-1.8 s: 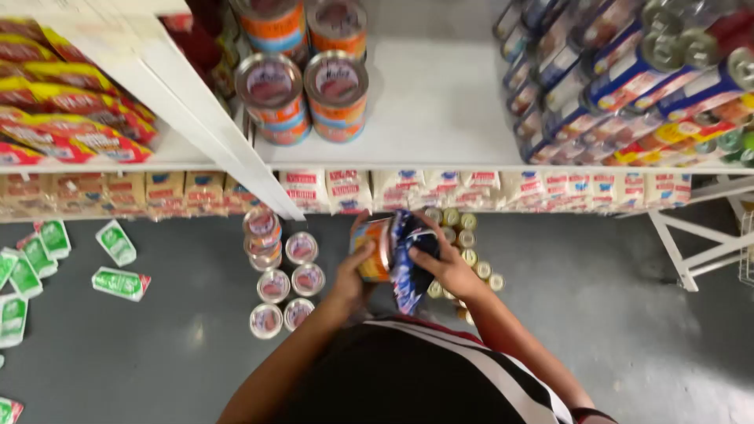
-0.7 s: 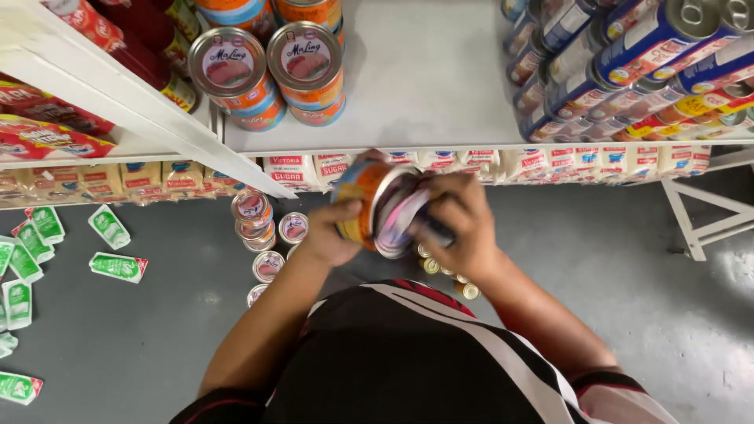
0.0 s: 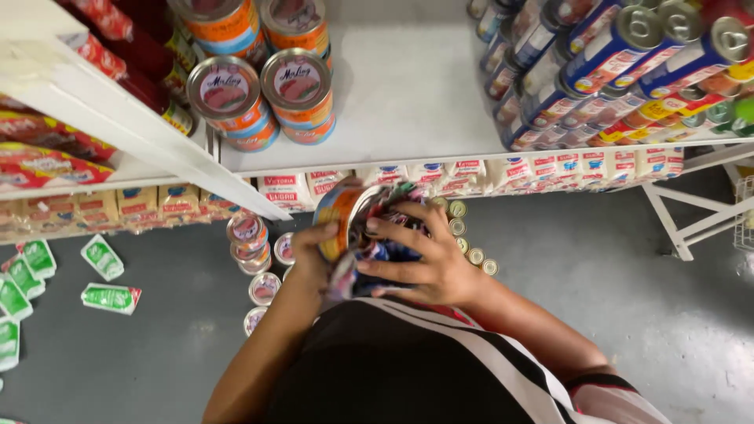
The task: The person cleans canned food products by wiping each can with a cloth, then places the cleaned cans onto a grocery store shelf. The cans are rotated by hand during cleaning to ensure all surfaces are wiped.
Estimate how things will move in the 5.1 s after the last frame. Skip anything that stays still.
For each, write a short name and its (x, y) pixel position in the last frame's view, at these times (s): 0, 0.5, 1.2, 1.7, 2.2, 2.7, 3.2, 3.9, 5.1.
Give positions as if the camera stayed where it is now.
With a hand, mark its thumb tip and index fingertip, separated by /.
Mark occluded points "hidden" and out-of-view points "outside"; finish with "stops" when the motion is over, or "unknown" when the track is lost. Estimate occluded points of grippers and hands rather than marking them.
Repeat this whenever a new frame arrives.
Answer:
orange and blue MaLing can: (350, 221) (354, 252) (347, 229) (361, 225) (364, 233) (354, 239) (340, 227) (345, 243) (371, 228)
dark blue and pink patterned cloth: (383, 241) (410, 227) (376, 262) (392, 252) (407, 219) (375, 230) (368, 255) (371, 229) (400, 193)
left hand: (330, 231)/(365, 192) (334, 259)/(346, 198) (317, 234)/(353, 186) (327, 218)/(364, 176) (338, 213)/(360, 172) (322, 218)/(351, 183) (307, 215)/(334, 172) (318, 226)/(336, 179) (341, 211)/(361, 171)
right hand: (375, 292)/(363, 266) (399, 242)/(400, 215) (371, 286)/(358, 263) (393, 274)/(380, 257) (405, 229)/(400, 204) (385, 251)/(365, 232) (381, 280)/(356, 267) (371, 247)/(360, 229) (397, 208)/(385, 188)

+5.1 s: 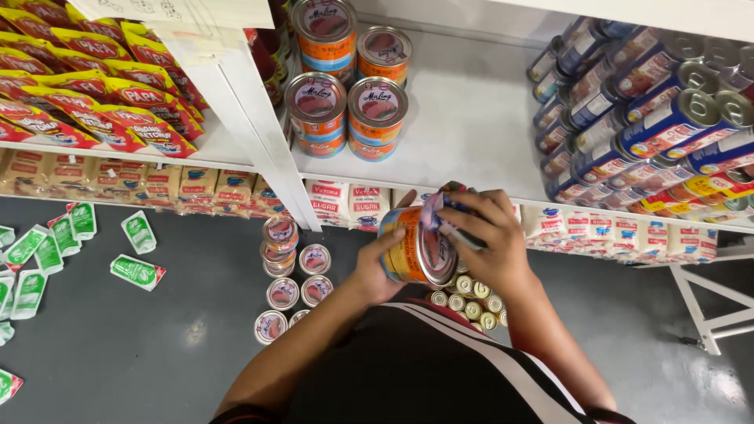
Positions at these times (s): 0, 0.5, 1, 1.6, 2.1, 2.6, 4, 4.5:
orange and blue MaLing can: (416, 246) (400, 233) (396, 219) (393, 224) (401, 236) (415, 260) (426, 257) (429, 259)
dark blue and pink patterned cloth: (452, 218) (429, 232) (431, 239) (437, 230) (447, 219) (432, 229) (452, 221) (457, 225)
left hand: (394, 225)/(414, 195) (383, 223)/(406, 178) (378, 217)/(388, 168) (368, 217)/(377, 167) (401, 250)/(379, 180) (423, 296)/(407, 218) (428, 292)/(423, 209) (427, 296)/(429, 197)
right hand: (445, 231)/(441, 211) (426, 248)/(425, 227) (431, 264)/(423, 250) (442, 241)/(438, 221) (444, 225)/(444, 205) (430, 227)/(429, 211) (441, 225)/(446, 206) (447, 239)/(451, 213)

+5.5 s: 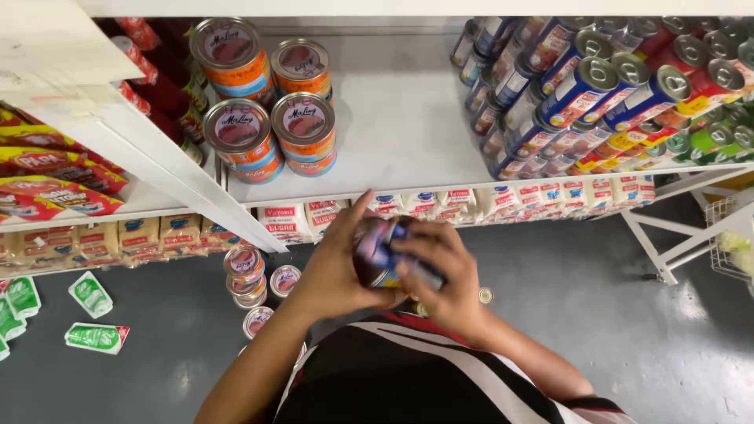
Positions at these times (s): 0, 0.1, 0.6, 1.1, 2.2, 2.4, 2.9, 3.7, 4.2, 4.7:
orange and blue MaLing can: (381, 252) (380, 252) (373, 240) (357, 210) (375, 230) (362, 224) (375, 239) (396, 265) (353, 239) (347, 245)
dark blue and pink patterned cloth: (396, 251) (392, 277) (389, 264) (400, 200) (411, 185) (416, 198) (406, 200) (389, 196) (399, 276) (407, 264)
left hand: (399, 306)/(371, 199) (398, 304)/(372, 196) (397, 291)/(363, 186) (357, 238)/(330, 165) (379, 265)/(349, 183) (373, 245)/(339, 185) (388, 266)/(344, 193) (403, 311)/(363, 213) (368, 285)/(316, 204) (382, 292)/(305, 206)
right hand: (400, 271)/(398, 248) (396, 288)/(397, 265) (395, 274)/(393, 249) (404, 182)/(371, 182) (416, 176)/(407, 167) (416, 205)/(408, 185) (417, 181)/(406, 179) (416, 200)/(400, 185) (406, 302)/(398, 294) (415, 277)/(419, 245)

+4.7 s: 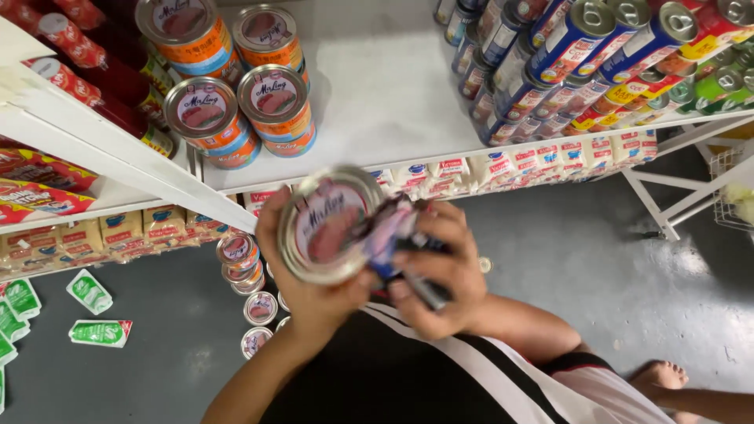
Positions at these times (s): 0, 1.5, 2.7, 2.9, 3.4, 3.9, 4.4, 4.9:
orange and blue MaLing can: (336, 227) (383, 234) (392, 240) (354, 208) (351, 211) (354, 220) (370, 210) (378, 240)
dark blue and pink patterned cloth: (401, 244) (407, 175) (411, 169) (417, 232) (411, 215) (419, 220) (431, 212) (430, 196)
left hand: (376, 275)/(289, 188) (406, 289)/(335, 195) (413, 299)/(349, 197) (396, 246)/(321, 180) (388, 246)/(324, 184) (378, 258)/(331, 190) (406, 248)/(340, 177) (402, 276)/(347, 191)
right hand: (410, 256)/(412, 223) (431, 181)/(407, 159) (435, 175)/(413, 157) (421, 242)/(426, 205) (415, 221)/(411, 189) (424, 242)/(428, 202) (449, 235)/(446, 190) (446, 215)/(435, 184)

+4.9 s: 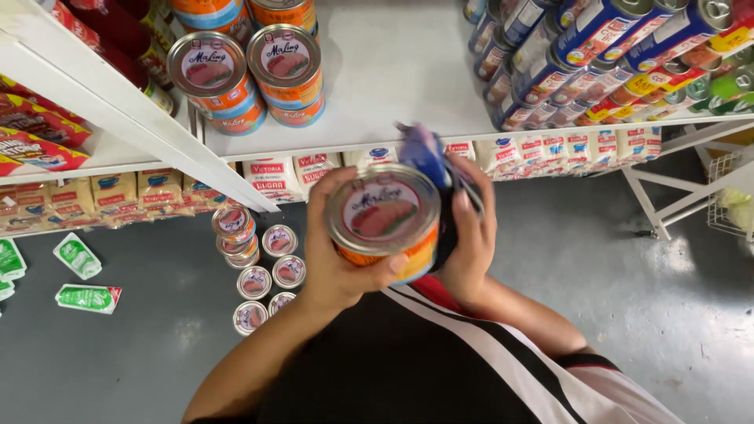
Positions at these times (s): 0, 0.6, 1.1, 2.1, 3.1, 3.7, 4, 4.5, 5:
orange and blue MaLing can: (384, 221) (387, 216) (378, 204) (367, 205) (358, 196) (358, 198) (368, 204) (358, 218) (377, 209)
dark blue and pink patterned cloth: (438, 180) (445, 178) (443, 186) (426, 201) (413, 184) (432, 236) (416, 274) (425, 279) (441, 267)
left hand: (407, 259)/(354, 169) (406, 257)/(358, 170) (405, 252)/(348, 168) (384, 253)/(341, 158) (385, 226)/(336, 158) (397, 240)/(317, 165) (408, 249)/(316, 163) (393, 273)/(328, 173) (411, 268)/(349, 173)
right hand: (454, 200)/(444, 168) (455, 193)/(449, 163) (454, 196)/(452, 168) (441, 209)/(441, 183) (425, 187)/(422, 170) (418, 166)/(389, 175) (399, 201)/(371, 212) (391, 246)/(379, 211) (399, 249)/(392, 220)

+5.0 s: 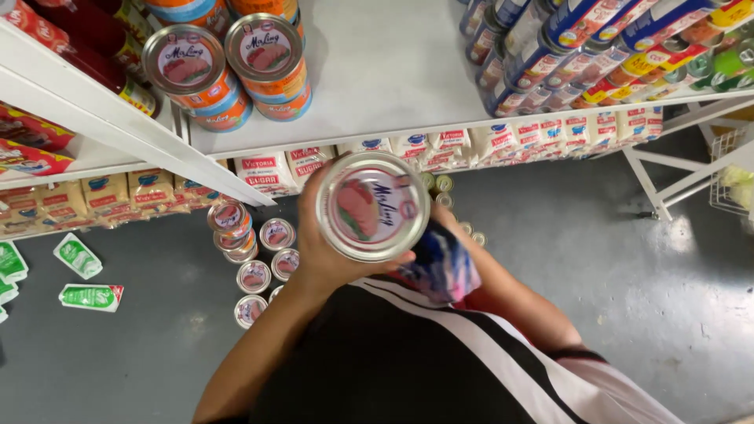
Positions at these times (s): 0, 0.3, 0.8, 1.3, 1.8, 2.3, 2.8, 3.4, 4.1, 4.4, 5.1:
orange and blue MaLing can: (371, 207) (413, 231) (387, 212) (357, 207) (355, 200) (358, 225) (361, 206) (361, 225) (360, 211) (366, 225) (323, 184)
dark blue and pink patterned cloth: (439, 264) (446, 277) (426, 257) (403, 254) (403, 262) (348, 206) (352, 234) (396, 219) (363, 240) (371, 187) (410, 208)
left hand: (408, 266)/(340, 171) (427, 290)/(377, 181) (415, 265)/(349, 168) (383, 266)/(309, 163) (393, 252)/(306, 166) (390, 248)/(328, 181) (383, 249)/(333, 178) (386, 268)/(346, 182) (385, 254)/(341, 176) (390, 263)/(348, 181) (357, 224)/(292, 140)
right hand: (396, 247)/(389, 216) (397, 178)/(373, 184) (374, 188)/(345, 203) (377, 161)/(350, 170) (371, 194)/(348, 170) (341, 222)/(349, 203) (351, 242)/(358, 232) (388, 232)/(395, 221) (361, 243)/(366, 233) (360, 201)/(369, 191) (378, 178)/(379, 155)

